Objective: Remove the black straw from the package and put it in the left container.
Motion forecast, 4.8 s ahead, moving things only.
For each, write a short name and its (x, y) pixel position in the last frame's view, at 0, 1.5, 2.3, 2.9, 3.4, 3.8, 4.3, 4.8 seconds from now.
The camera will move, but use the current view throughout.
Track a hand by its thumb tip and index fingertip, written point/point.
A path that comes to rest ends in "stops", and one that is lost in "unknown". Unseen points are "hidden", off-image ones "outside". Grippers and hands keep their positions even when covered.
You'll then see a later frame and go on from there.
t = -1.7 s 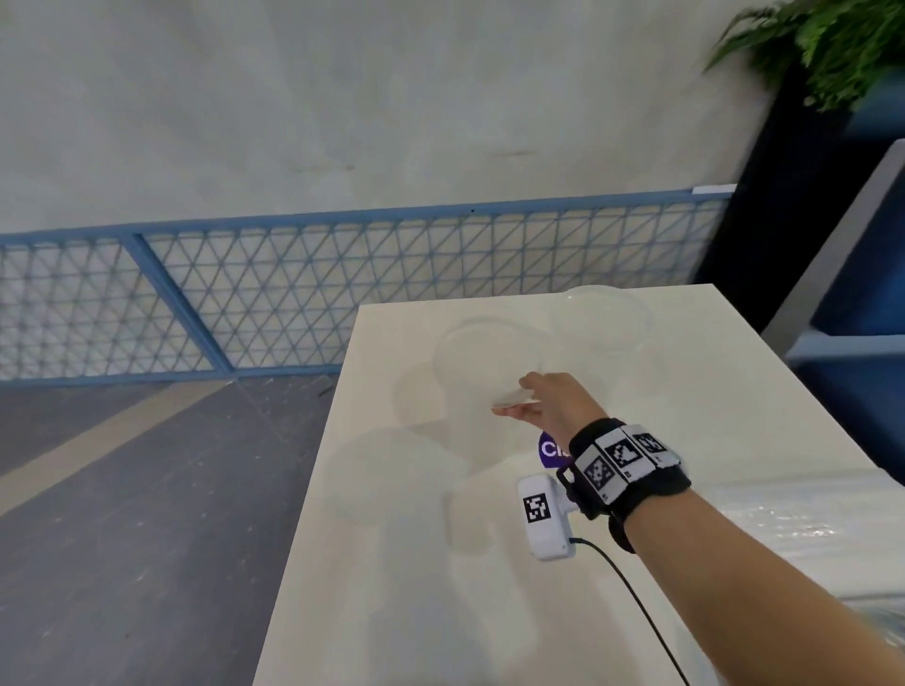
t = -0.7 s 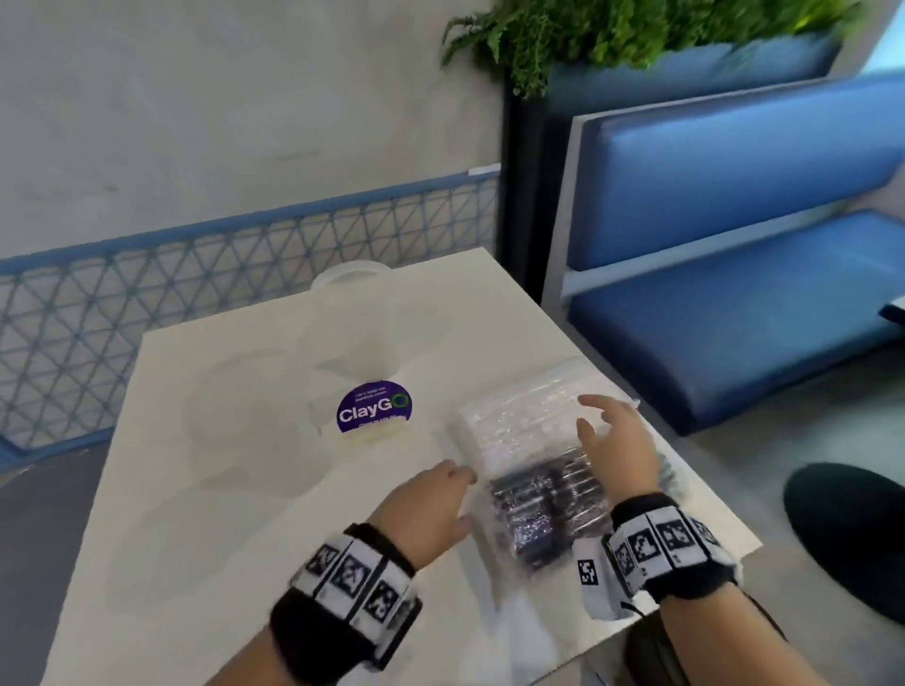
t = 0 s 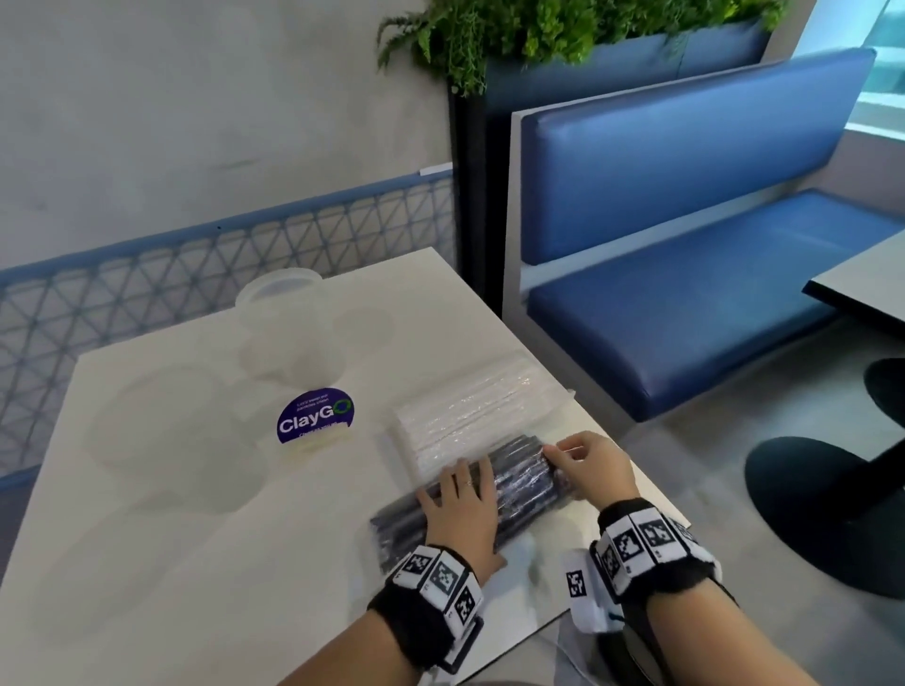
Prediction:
clear plastic package for black straws: (474, 502) (143, 534) (122, 539) (75, 543) (98, 538) (94, 538) (90, 543) (97, 547)
bunch of wrapped black straws: hidden hidden hidden hidden (114, 440) (93, 413) (121, 404) (120, 372)
left hand: (501, 556)/(483, 456) (172, 520)/(135, 486) (173, 535)/(148, 487) (105, 565)/(70, 493) (130, 550)/(85, 490) (123, 551)/(79, 492) (126, 551)/(90, 484) (131, 548)/(95, 496)
right hand: (542, 448)/(555, 450) (193, 422)/(209, 385) (106, 436)/(90, 444) (85, 494)/(43, 474) (116, 418)/(98, 417) (99, 372)/(123, 335) (65, 442)/(139, 386) (88, 367)/(112, 344)

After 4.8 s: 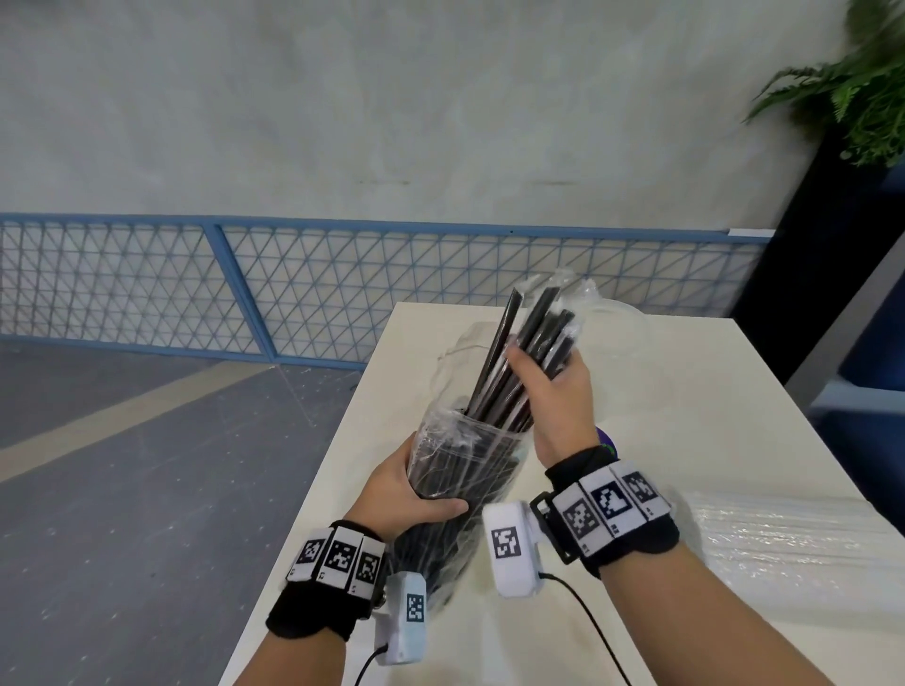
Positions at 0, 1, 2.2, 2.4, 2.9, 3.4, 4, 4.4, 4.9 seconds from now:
clear plastic package for black straws: (452, 495) (441, 500) (411, 451) (418, 445) (433, 443) (429, 469) (437, 484) stops
bunch of wrapped black straws: (520, 361) (525, 329) (566, 291) (524, 325) (517, 372) (535, 377) stops
left hand: (470, 510)/(451, 447) (449, 496)/(434, 444) (410, 441)/(387, 415) (418, 440)/(393, 412) (438, 443)/(412, 405) (444, 481)/(426, 431) (444, 510)/(434, 453) (445, 490)/(435, 445) (443, 478)/(437, 442)
right hand: (507, 349)/(520, 335) (469, 378)/(472, 359) (530, 306)/(550, 298) (497, 359)/(512, 344) (508, 364)/(534, 340) (424, 438)/(411, 390) (413, 472)/(404, 422) (425, 431)/(419, 418) (433, 397)/(452, 348)

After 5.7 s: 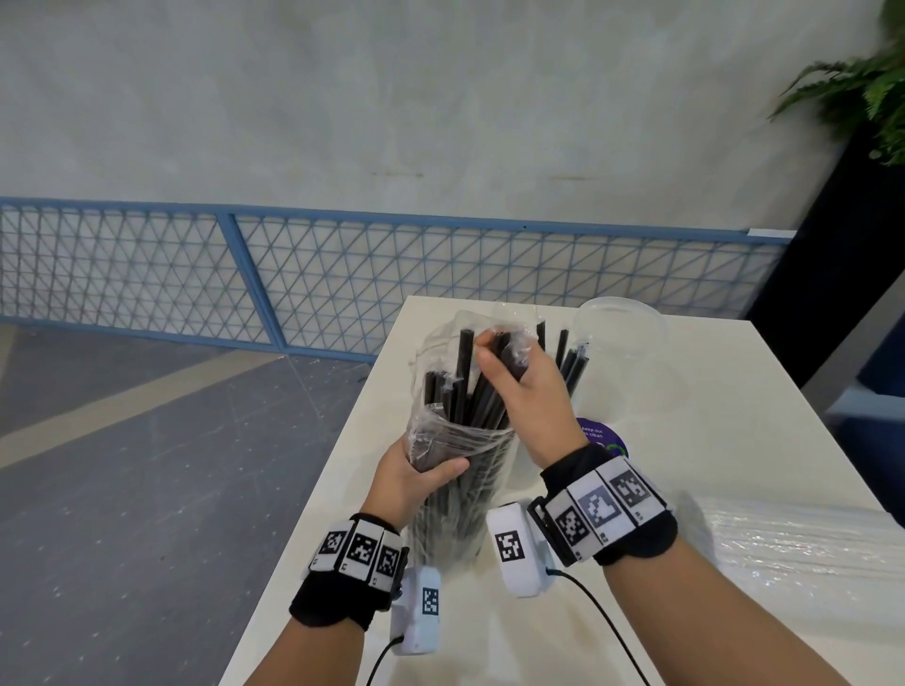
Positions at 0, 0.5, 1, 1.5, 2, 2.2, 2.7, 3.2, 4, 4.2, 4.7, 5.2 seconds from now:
clear plastic package for black straws: (455, 478) (456, 480) (459, 480) (460, 481) (460, 477) (463, 479) (462, 474) (461, 473) (463, 473) (459, 468) (437, 461) (447, 444)
bunch of wrapped black straws: (488, 385) (503, 369) (505, 350) (540, 326) (527, 317) (531, 321) (564, 307) (567, 314) (546, 294) (560, 293) (635, 285) (580, 287)
left hand: (463, 462)/(455, 434) (464, 460)/(456, 427) (464, 459)/(452, 428) (464, 456)/(451, 433) (471, 454)/(453, 412) (473, 443)/(460, 407) (452, 415)/(451, 412) (449, 416)/(439, 417) (459, 416)/(455, 407) (452, 412)/(445, 398) (421, 401)/(412, 391) (427, 393)/(417, 370)
right hand: (478, 349)/(476, 340) (479, 367)/(491, 347) (460, 381)/(485, 355) (500, 330)/(508, 322) (463, 368)/(472, 339) (472, 369)/(483, 354) (510, 321)/(520, 315) (490, 357)/(513, 352) (475, 358)/(479, 342) (488, 343)/(494, 336) (564, 291)/(573, 294) (519, 343)/(538, 330)

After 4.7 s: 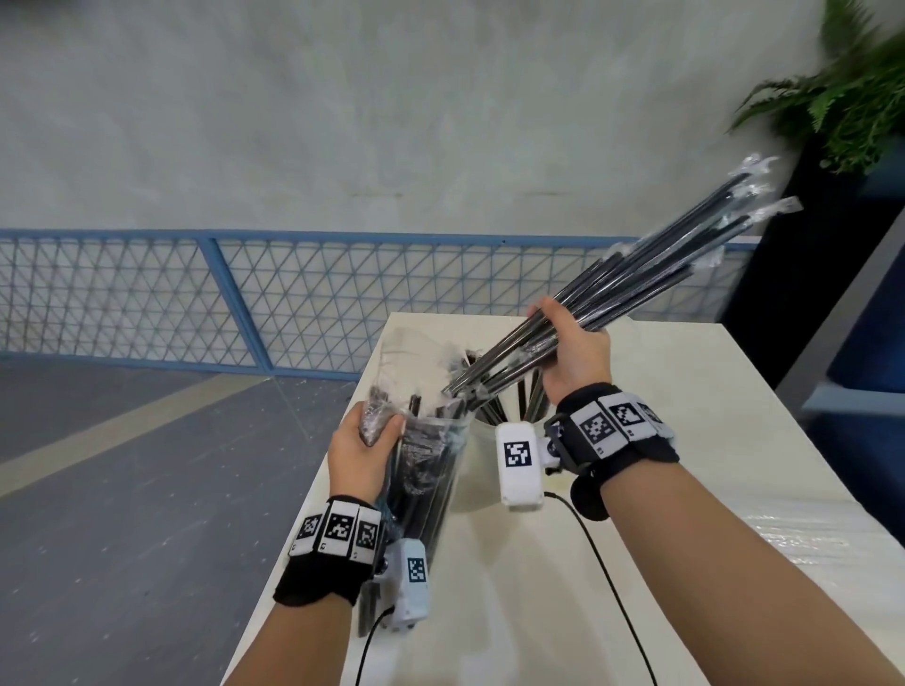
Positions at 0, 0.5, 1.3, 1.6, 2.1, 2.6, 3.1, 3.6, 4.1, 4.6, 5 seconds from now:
clear plastic package for black straws: (420, 474) (429, 455) (436, 456) (433, 453) (419, 465) (418, 471) (423, 471) (425, 476) (417, 459) (414, 455) (411, 449)
bunch of wrapped black straws: (601, 294) (551, 298) (511, 385) (513, 381) (513, 381) (513, 381) (513, 381) (513, 381) hidden hidden hidden
bunch of wrapped black straws: hidden hidden hidden hidden hidden hidden (450, 445) (457, 424) (496, 392) (518, 375) (550, 355)
left hand: (403, 415)/(394, 406) (408, 407)/(397, 384) (412, 411)/(402, 390) (411, 405)/(395, 382) (441, 472)/(396, 402) (431, 482)/(411, 432) (426, 482)/(416, 437) (430, 477)/(415, 437) (430, 474)/(418, 437) (430, 469)/(417, 441) (418, 450)/(399, 423)
right hand: (535, 302)/(545, 305) (495, 354)/(514, 340) (513, 367)/(495, 358) (468, 363)/(472, 345) (451, 426)/(430, 380) (417, 460)/(441, 399) (416, 455)/(436, 426) (439, 414)/(459, 390) (504, 336)/(501, 331) (548, 304)/(556, 300) (595, 292)/(602, 292)

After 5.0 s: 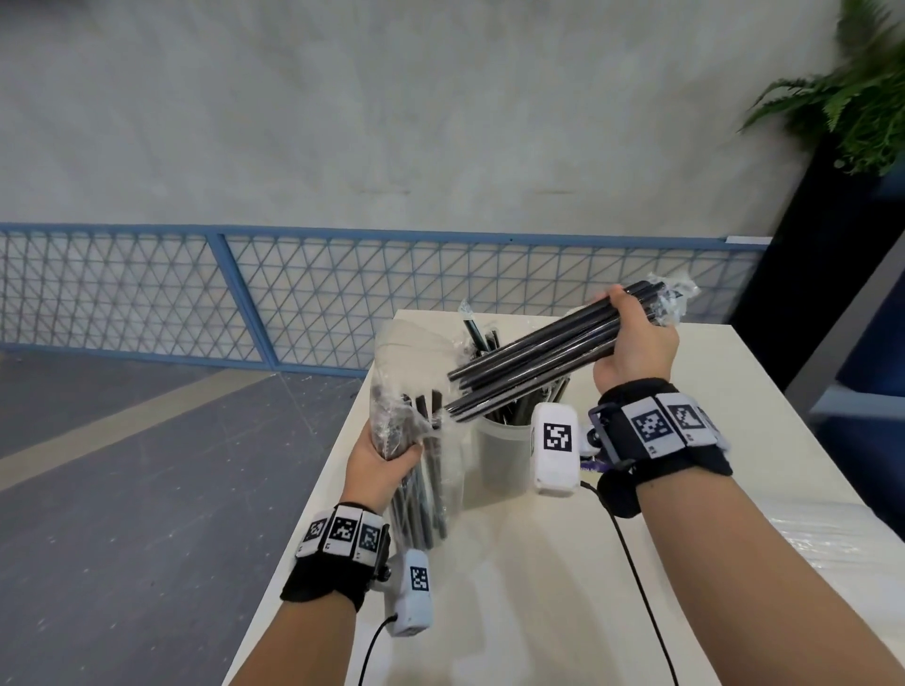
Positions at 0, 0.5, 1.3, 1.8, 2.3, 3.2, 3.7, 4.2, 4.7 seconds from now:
clear plastic package for black straws: (417, 446) (411, 437) (431, 443) (433, 442) (434, 445) (448, 497) (457, 458) (457, 463) (454, 455)
bunch of wrapped black straws: (559, 354) (590, 317) (519, 375) (512, 375) (510, 373) (510, 373) hidden hidden hidden
bunch of wrapped black straws: hidden hidden hidden hidden hidden (448, 462) (482, 428) (486, 429) (499, 410)
left hand: (424, 446)/(406, 420) (416, 433)/(395, 412) (433, 439)/(419, 419) (433, 443)/(421, 421) (438, 447)/(427, 427) (457, 528)/(461, 486) (461, 456)/(460, 437) (434, 426)/(463, 426) (475, 490)/(472, 436)
right hand: (604, 290)/(612, 290) (636, 248)/(656, 251) (507, 367)/(540, 334) (518, 381)/(518, 347) (501, 366)/(507, 340) (417, 500)/(417, 440) (463, 410)/(473, 391) (473, 392)/(467, 383) (462, 406)/(457, 394)

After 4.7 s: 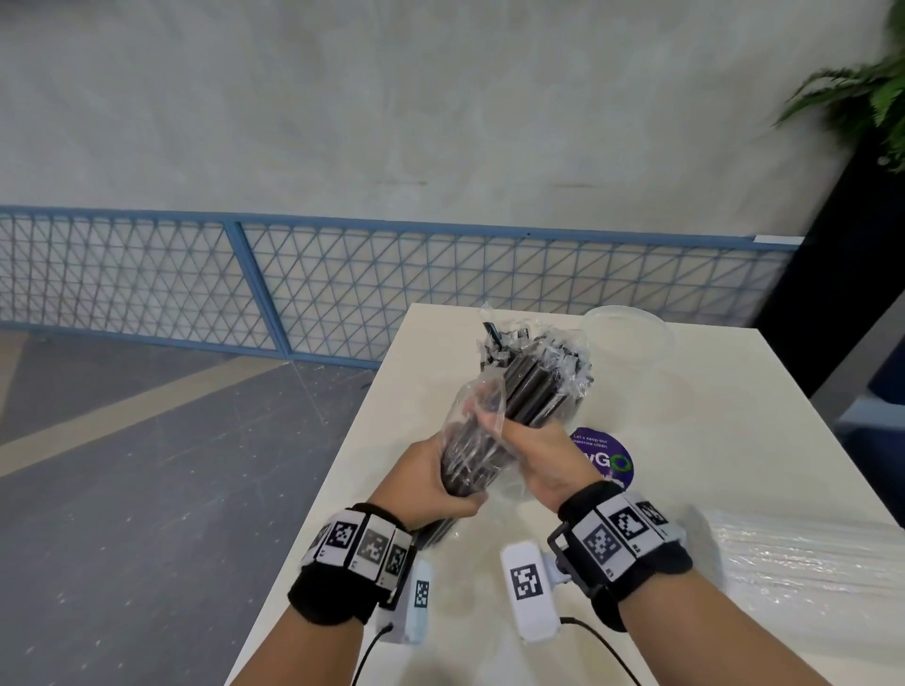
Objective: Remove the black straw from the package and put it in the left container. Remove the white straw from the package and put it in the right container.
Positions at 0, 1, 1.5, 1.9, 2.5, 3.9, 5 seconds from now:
clear plastic package for black straws: (467, 460) (442, 430) (413, 421) (379, 449) (429, 496) (424, 544) (454, 567)
bunch of wrapped black straws: (516, 417) (628, 307) (521, 355) (529, 359) (538, 358) stops
left hand: (487, 497)/(486, 441) (438, 484)/(430, 468) (418, 461)/(408, 446) (370, 439)/(370, 442) (400, 495)/(341, 487) (383, 494)/(375, 467) (414, 601)/(395, 495)
right hand: (477, 411)/(471, 397) (583, 291)/(599, 277) (490, 378)/(505, 358) (509, 412)/(566, 359) (516, 507)/(518, 499) (462, 615)/(473, 537) (504, 651)/(516, 532)

